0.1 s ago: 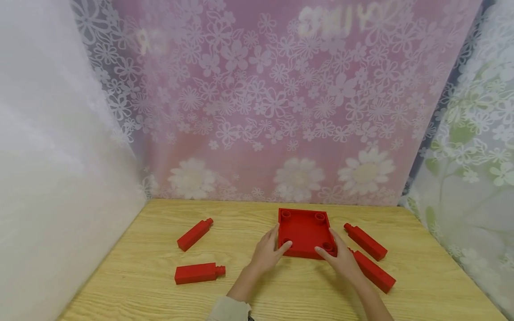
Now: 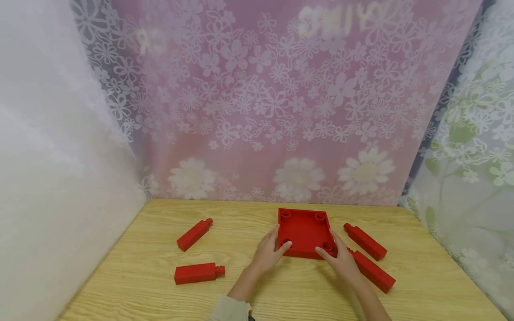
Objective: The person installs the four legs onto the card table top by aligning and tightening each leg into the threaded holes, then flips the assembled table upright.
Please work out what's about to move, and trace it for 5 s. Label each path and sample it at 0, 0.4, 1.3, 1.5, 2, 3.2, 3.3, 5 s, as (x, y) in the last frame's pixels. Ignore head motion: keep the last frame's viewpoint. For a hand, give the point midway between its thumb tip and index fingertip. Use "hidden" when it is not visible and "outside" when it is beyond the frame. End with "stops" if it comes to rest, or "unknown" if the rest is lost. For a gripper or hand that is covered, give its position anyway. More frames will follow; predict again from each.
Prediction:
red square table top: (305, 233) (305, 233) (300, 236) (297, 237) (293, 240) (285, 246) (284, 246) (278, 252)
left hand: (290, 232) (293, 236) (289, 240) (287, 242) (282, 245) (273, 252) (273, 252) (262, 255)
right hand: (328, 237) (329, 241) (325, 245) (323, 246) (319, 249) (310, 255) (310, 255) (304, 261)

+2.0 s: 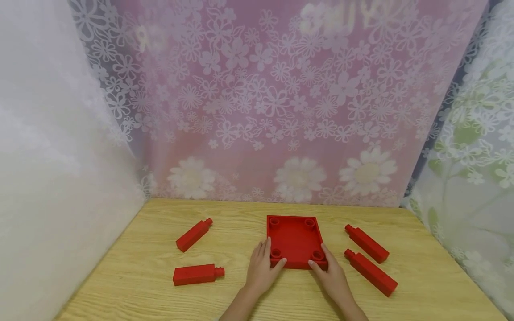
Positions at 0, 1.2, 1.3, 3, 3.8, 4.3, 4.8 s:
red square table top: (294, 242) (286, 247) (285, 248) (278, 253) stops
left hand: (282, 247) (273, 253) (273, 254) (262, 257) (201, 268) stops
right hand: (320, 251) (311, 257) (311, 257) (304, 263) (304, 263) unknown

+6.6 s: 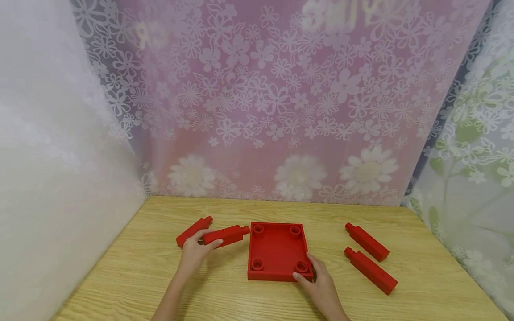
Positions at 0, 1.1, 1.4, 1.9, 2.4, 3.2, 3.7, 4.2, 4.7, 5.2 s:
red table leg: (226, 235) (236, 221) (239, 218) (245, 211) (251, 212) (255, 216) stops
left hand: (225, 235) (236, 216) (239, 211) (247, 202) (256, 202) (263, 205) (266, 205) stops

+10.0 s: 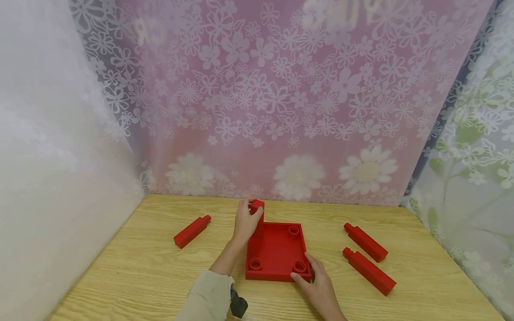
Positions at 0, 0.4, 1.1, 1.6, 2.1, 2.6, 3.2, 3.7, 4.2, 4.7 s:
left hand: (264, 202) (265, 201) (264, 202) (265, 203) (265, 203) (265, 203) (243, 205) (208, 213) (195, 229) (193, 235)

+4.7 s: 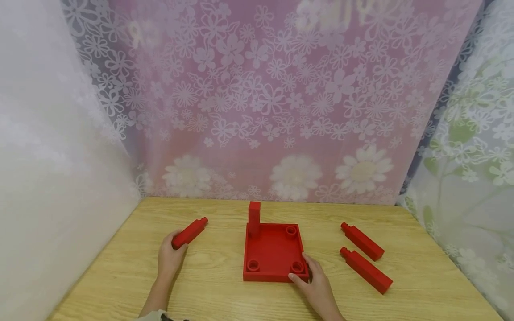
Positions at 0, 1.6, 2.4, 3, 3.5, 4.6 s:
red table leg: (190, 233) (199, 231) (212, 223) (225, 220) (242, 218) (269, 217)
left hand: (190, 237) (198, 235) (209, 227) (223, 223) (239, 221) (269, 216)

